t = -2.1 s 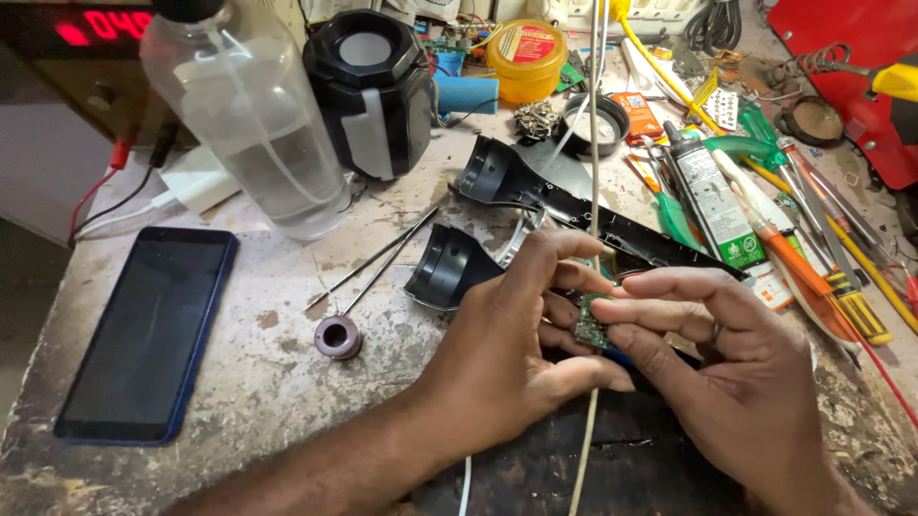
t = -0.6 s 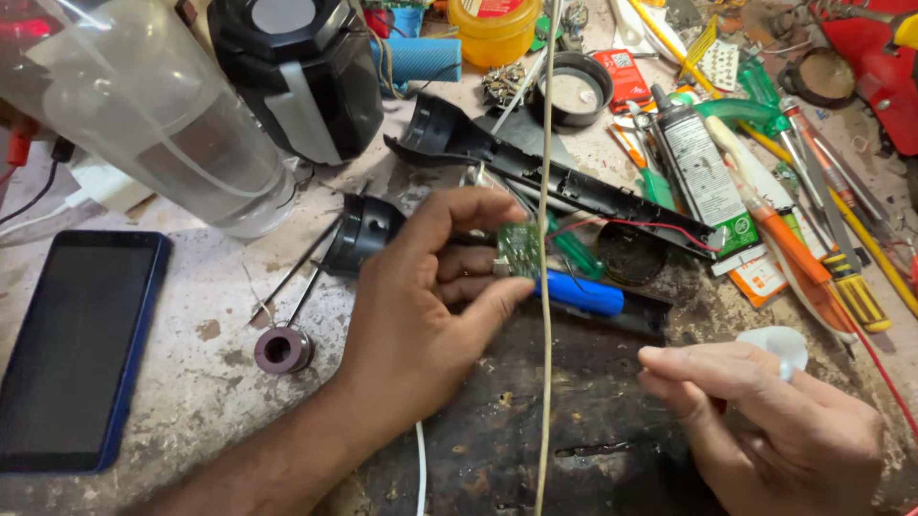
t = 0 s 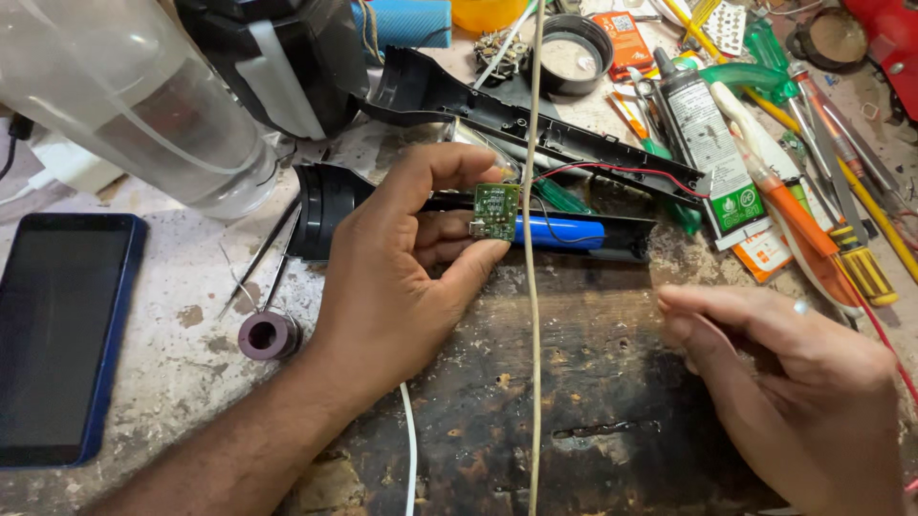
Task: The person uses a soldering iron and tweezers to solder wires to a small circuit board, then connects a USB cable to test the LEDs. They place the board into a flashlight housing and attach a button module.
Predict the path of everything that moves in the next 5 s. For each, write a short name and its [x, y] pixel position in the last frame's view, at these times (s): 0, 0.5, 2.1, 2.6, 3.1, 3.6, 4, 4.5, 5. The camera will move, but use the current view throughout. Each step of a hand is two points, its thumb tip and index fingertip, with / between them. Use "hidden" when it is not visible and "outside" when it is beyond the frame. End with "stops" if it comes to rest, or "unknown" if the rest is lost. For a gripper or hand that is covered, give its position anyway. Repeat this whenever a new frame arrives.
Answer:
small green circuit board: [496, 211] [536, 247] [536, 276] [546, 266] [545, 263] stops
metal tweezers: [267, 254] [267, 254] hidden [857, 454] [863, 365] [843, 387] [806, 360] [794, 359] [805, 380]
left hand: [501, 246]/[487, 162] [548, 296]/[536, 219] [541, 307]/[542, 249] [545, 303]/[552, 238] [544, 301]/[554, 230] [543, 300]/[558, 228] [546, 301]/[559, 230] [542, 297]/[553, 231] [535, 302]/[553, 296]
right hand: [678, 324]/[677, 290] [716, 392]/[721, 364] outside/[519, 15] [791, 386]/[797, 339] [775, 394]/[799, 325] [735, 388]/[739, 361] [699, 377]/[710, 351] [693, 374]/[705, 355] [680, 356]/[722, 350]

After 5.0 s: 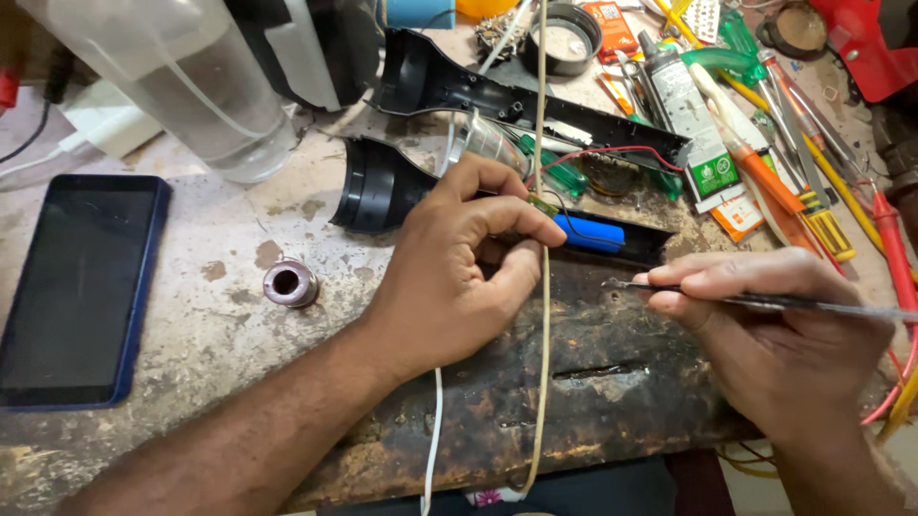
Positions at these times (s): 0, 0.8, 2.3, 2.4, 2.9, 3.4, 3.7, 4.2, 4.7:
metal tweezers: [767, 301] [732, 322] [728, 283] [728, 278] [727, 282] [729, 301] [729, 301] [729, 277] [747, 232]
left hand: [531, 249]/[547, 243] [549, 251]/[550, 248] [552, 249]/[553, 246] [550, 248]/[552, 245] [549, 251]/[550, 249] [549, 248]/[550, 246] [549, 246]/[550, 243] [550, 248]/[551, 245] [538, 242]/[570, 175]
right hand: [661, 295]/[698, 285] [627, 286]/[638, 271] [615, 269]/[653, 252] [617, 267]/[652, 252] [612, 265]/[648, 253] [610, 269]/[640, 257] [610, 270]/[639, 258] [618, 265]/[652, 250] [655, 229]/[691, 212]

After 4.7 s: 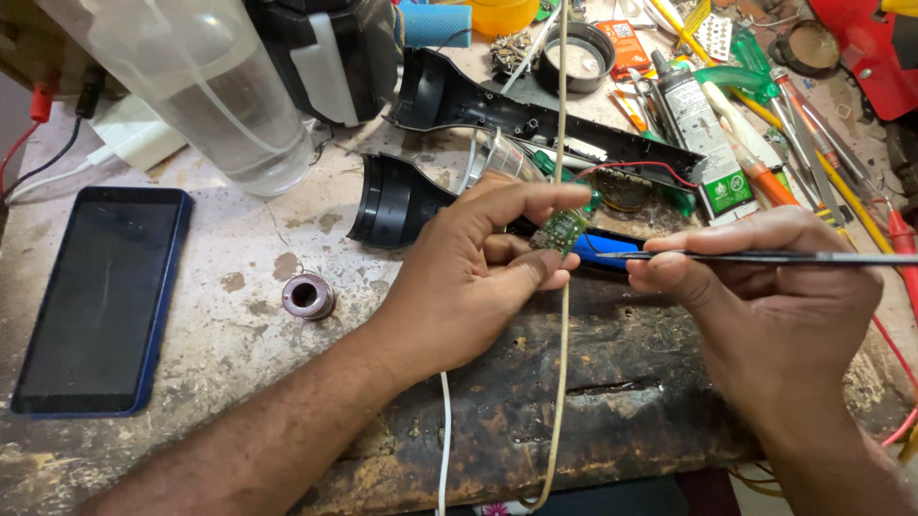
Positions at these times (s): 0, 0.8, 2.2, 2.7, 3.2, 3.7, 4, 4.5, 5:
small green circuit board: [561, 232] [565, 238] [560, 245] [562, 247] [559, 251] stops
metal tweezers: [757, 258] [731, 209] [713, 272] [714, 283] [713, 304] [709, 289] [708, 287] [708, 283] [709, 274]
left hand: [552, 265]/[583, 201] [564, 274]/[575, 207] [543, 253]/[560, 214] [547, 255]/[560, 217] [547, 270]/[557, 224] stops
right hand: [667, 254]/[702, 238] [626, 230]/[642, 216] [615, 273]/[650, 253] [611, 277]/[646, 257] [598, 288]/[630, 272] [605, 282]/[639, 263] [604, 280]/[637, 265] [607, 280]/[641, 263] [607, 274]/[642, 258]

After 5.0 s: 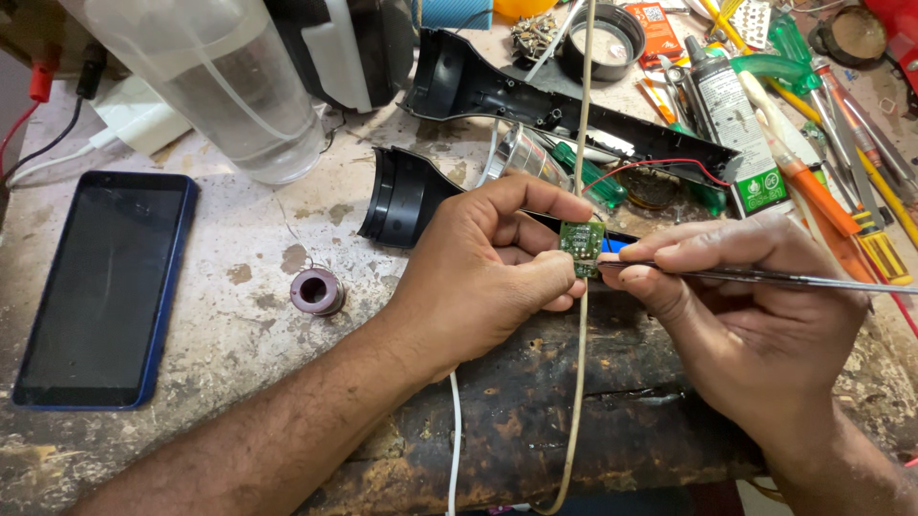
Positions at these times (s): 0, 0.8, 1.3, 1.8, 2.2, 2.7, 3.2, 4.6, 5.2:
metal tweezers: [753, 277] [758, 284] [757, 286] [757, 287] [759, 270] [756, 277] [865, 251] [833, 203] [833, 203]
yellow soldering iron: hidden hidden hidden hidden hidden hidden hidden outside [906, 202]
right hand: [637, 272]/[678, 257] [638, 276]/[676, 261] [632, 278]/[670, 259] [632, 283]/[668, 268] [637, 277]/[672, 258] [637, 274]/[675, 261] [803, 249]/[842, 216] outside outside

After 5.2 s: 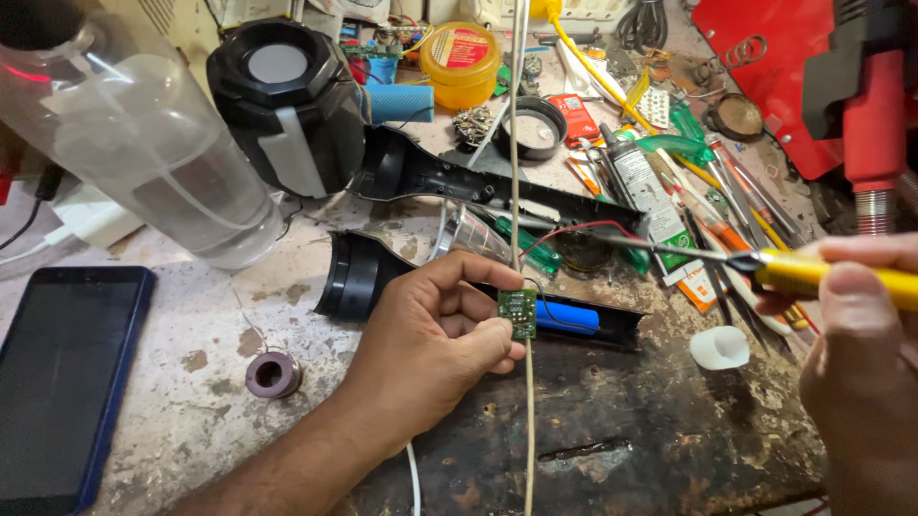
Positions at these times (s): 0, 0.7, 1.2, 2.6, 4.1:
yellow soldering iron: [767, 265] [741, 302] [749, 294] [764, 421] [730, 383]
right hand: [846, 265]/[830, 253] [808, 317]/[805, 307] [829, 299]/[816, 291] [784, 396]/[765, 406] [811, 374]/[768, 389]

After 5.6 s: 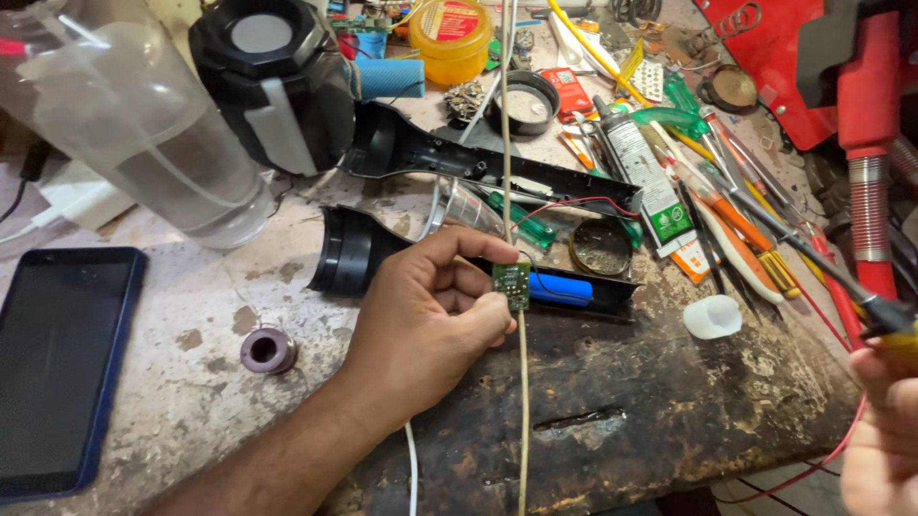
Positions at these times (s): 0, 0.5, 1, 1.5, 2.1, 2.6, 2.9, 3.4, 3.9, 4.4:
yellow soldering iron: [882, 315] [791, 322] [769, 303] [822, 382] [779, 385] [746, 373] stops
right hand: [858, 350]/[841, 329] [837, 346]/[815, 337] [808, 315]/[830, 295] [818, 361]/[783, 340] [806, 370]/[746, 365] [789, 367]/[731, 386] [783, 364]/[726, 378] [796, 368]/[730, 382] [802, 370]/[732, 377] [794, 368]/[726, 380]

